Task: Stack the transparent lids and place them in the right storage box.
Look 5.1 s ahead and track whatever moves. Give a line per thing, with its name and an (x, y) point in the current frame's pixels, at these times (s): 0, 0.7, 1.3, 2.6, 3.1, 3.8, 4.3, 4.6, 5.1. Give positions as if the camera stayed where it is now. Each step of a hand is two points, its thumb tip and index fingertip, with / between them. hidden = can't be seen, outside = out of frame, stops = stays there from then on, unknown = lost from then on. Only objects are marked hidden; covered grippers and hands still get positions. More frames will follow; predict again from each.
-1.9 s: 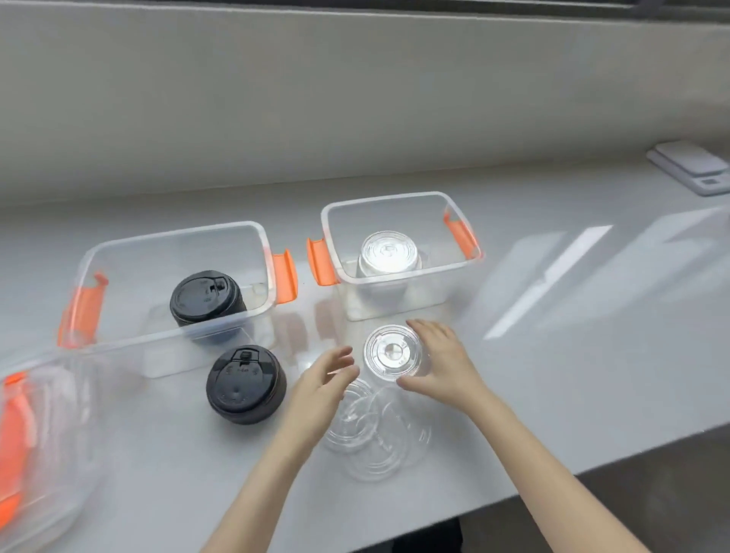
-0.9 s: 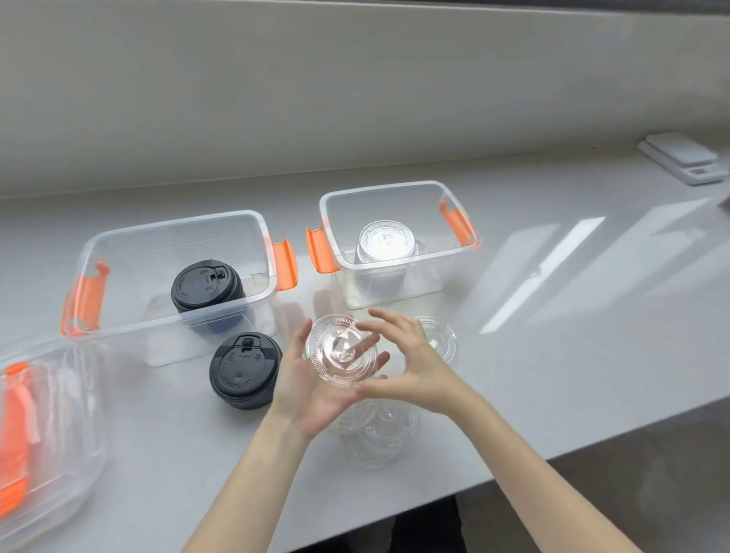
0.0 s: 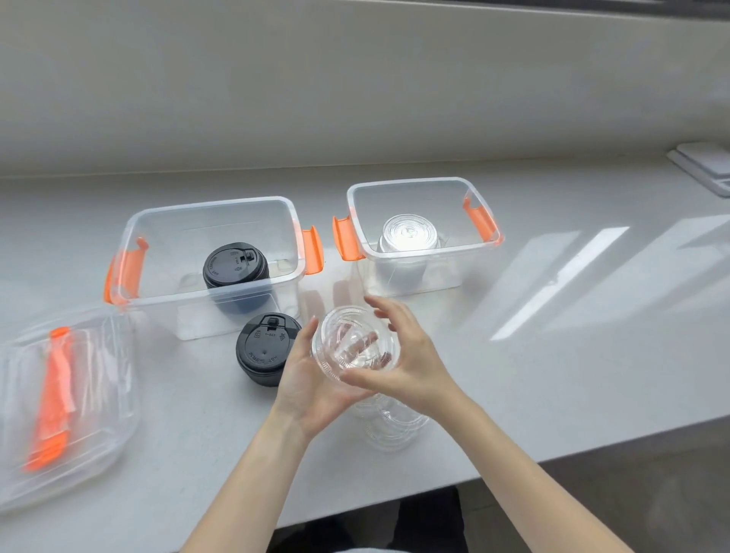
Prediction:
transparent round cup lid: (348, 350) (314, 394) (307, 400) (315, 403) (293, 401) (302, 381) (366, 333) (408, 240) (421, 206)
transparent round cup lid: (401, 410) (398, 390) (393, 378) hidden hidden hidden hidden hidden hidden
transparent round cup lid: (366, 384) (366, 384) (366, 384) (343, 376) hidden hidden hidden hidden hidden
transparent round cup lid: (390, 428) (390, 428) (390, 428) hidden (359, 386) (337, 342) hidden hidden hidden
left hand: (329, 315)/(376, 319) (296, 355)/(328, 357) (295, 360)/(327, 365) (294, 359)/(341, 359) (266, 364)/(315, 362) (279, 342)/(329, 342) (333, 301)/(379, 298) (380, 211)/(422, 217) (404, 196)/(404, 201)
right hand: (340, 378)/(360, 298) (382, 418)/(401, 344) (372, 405)/(404, 330) (326, 429)/(345, 321) (349, 424)/(355, 324) (325, 394)/(344, 292) (361, 358)/(373, 272) (443, 237)/(431, 231) (448, 195)/(443, 200)

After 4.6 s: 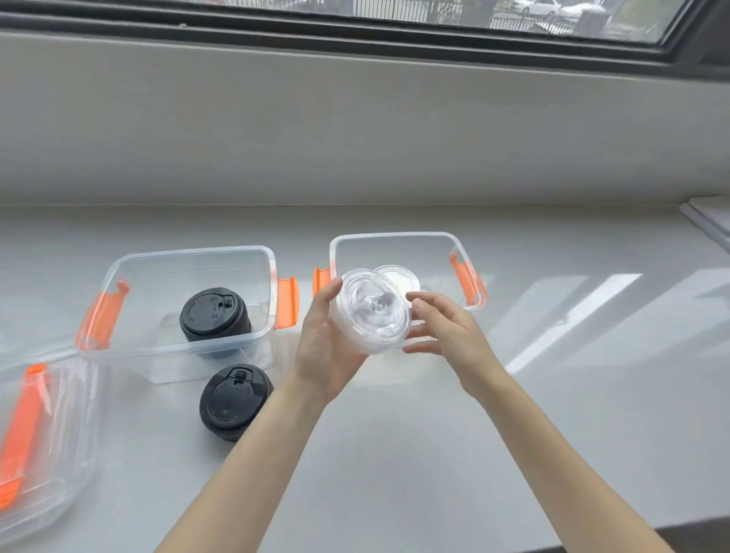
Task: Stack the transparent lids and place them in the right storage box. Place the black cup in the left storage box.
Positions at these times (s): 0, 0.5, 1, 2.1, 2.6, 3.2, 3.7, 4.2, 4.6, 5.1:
transparent round cup lid: (372, 310) (402, 263) (396, 277) stops
black cup-like stack of lids: (235, 400) (235, 400) (235, 400) (235, 400) (235, 404) (175, 308) (204, 283) (210, 297) stops
left hand: (345, 280)/(387, 289) (386, 252)/(387, 255) (381, 263)/(365, 260) (235, 431)/(205, 384) (234, 449)/(228, 381) (159, 368)/(143, 274) (196, 319)/(191, 260) (188, 332)/(193, 283) (186, 328)/(194, 278) (182, 333)/(195, 288)
right hand: (413, 304)/(402, 297) (430, 253)/(425, 258) (418, 257)/(416, 277) (268, 424)/(273, 364) (236, 442)/(244, 384) (188, 358)/(180, 275) (213, 318)/(215, 263) (224, 317)/(225, 270) (234, 306)/(227, 293) (220, 312)/(220, 303)

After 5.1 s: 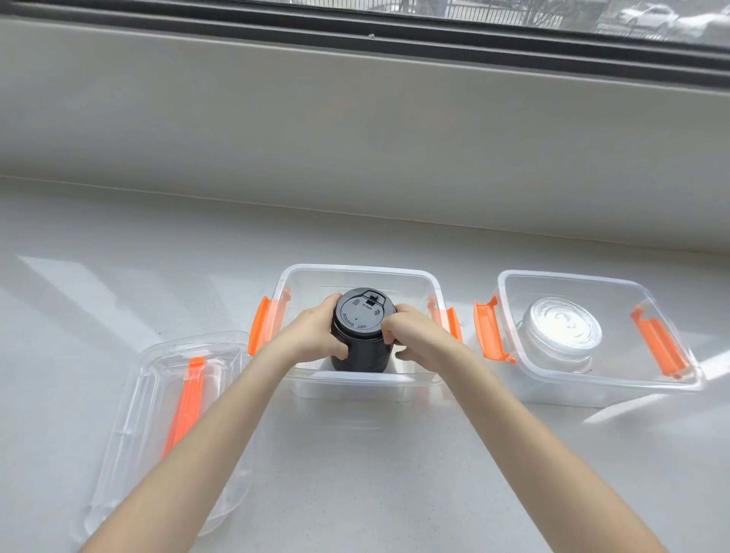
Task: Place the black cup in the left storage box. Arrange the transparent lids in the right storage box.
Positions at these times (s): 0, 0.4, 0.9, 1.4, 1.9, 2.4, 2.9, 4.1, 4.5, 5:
left hand: (343, 357)/(350, 307) (341, 356)/(347, 302) (344, 350)/(351, 300) (350, 349)/(338, 300) (529, 303)/(541, 304) (556, 320)/(538, 322) (556, 325)/(532, 325) (566, 321)/(532, 321) stops
right hand: (385, 342)/(377, 328) (384, 331)/(378, 328) (385, 332)/(380, 323) (387, 322)/(389, 319) (593, 274)/(576, 266) (588, 319)/(583, 329) (590, 336)/(578, 338) (582, 336)/(573, 340) (578, 333)/(567, 336) (574, 328)/(565, 330)

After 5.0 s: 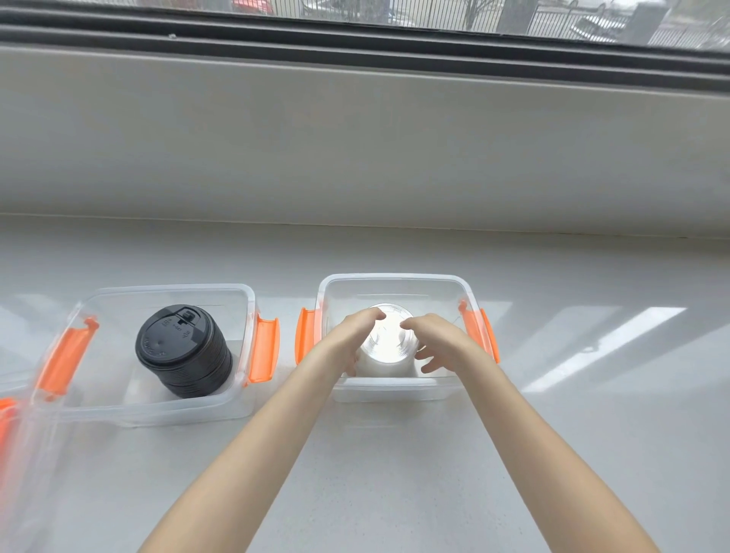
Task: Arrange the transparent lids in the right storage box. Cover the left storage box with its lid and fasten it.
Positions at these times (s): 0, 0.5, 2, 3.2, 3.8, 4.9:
clear box lid with orange handle: (14, 458) (14, 458) outside (176, 335) (178, 336) (166, 339)
left hand: (385, 317)/(368, 320) (330, 304)/(346, 292) outside (42, 363)/(54, 334) (65, 353)/(64, 357) (42, 350)/(63, 336)
right hand: (402, 326)/(406, 327) (345, 285)/(330, 274) outside (173, 406)/(144, 391) (237, 347)/(284, 330) (249, 350)/(252, 323)

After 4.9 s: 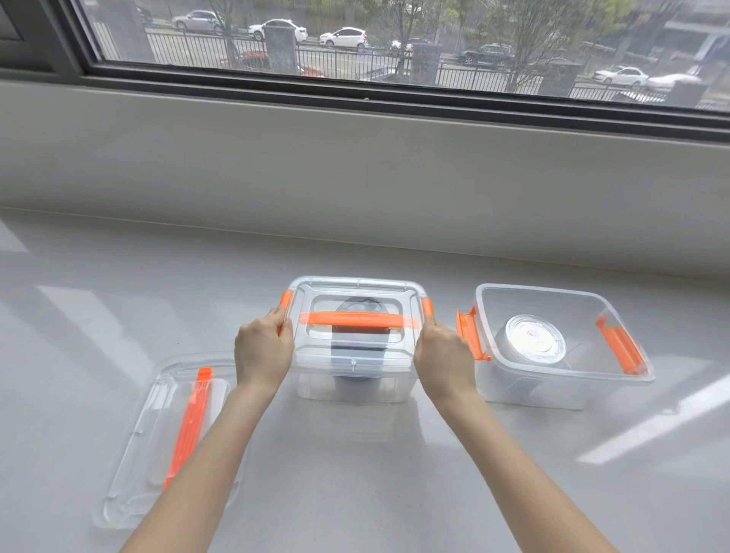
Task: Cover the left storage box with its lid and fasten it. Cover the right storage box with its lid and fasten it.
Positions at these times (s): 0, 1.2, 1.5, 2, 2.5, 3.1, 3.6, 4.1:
clear box lid with orange handle: (187, 430) (178, 429) (177, 371) (459, 284) (581, 313) (565, 325) stops
left hand: (281, 316)/(286, 309) (127, 443)/(138, 448) (124, 395)/(132, 400) (327, 266)/(350, 272) (511, 320)/(508, 329) (500, 328)/(446, 320) (501, 327)/(495, 313) (493, 323)/(486, 314)
right hand: (437, 333)/(430, 314) (244, 426)/(256, 416) (231, 358)/(220, 359) (483, 291)/(459, 280) (604, 360)/(580, 341) (621, 332)/(625, 311) (619, 339)/(616, 349) (630, 336)/(631, 330)

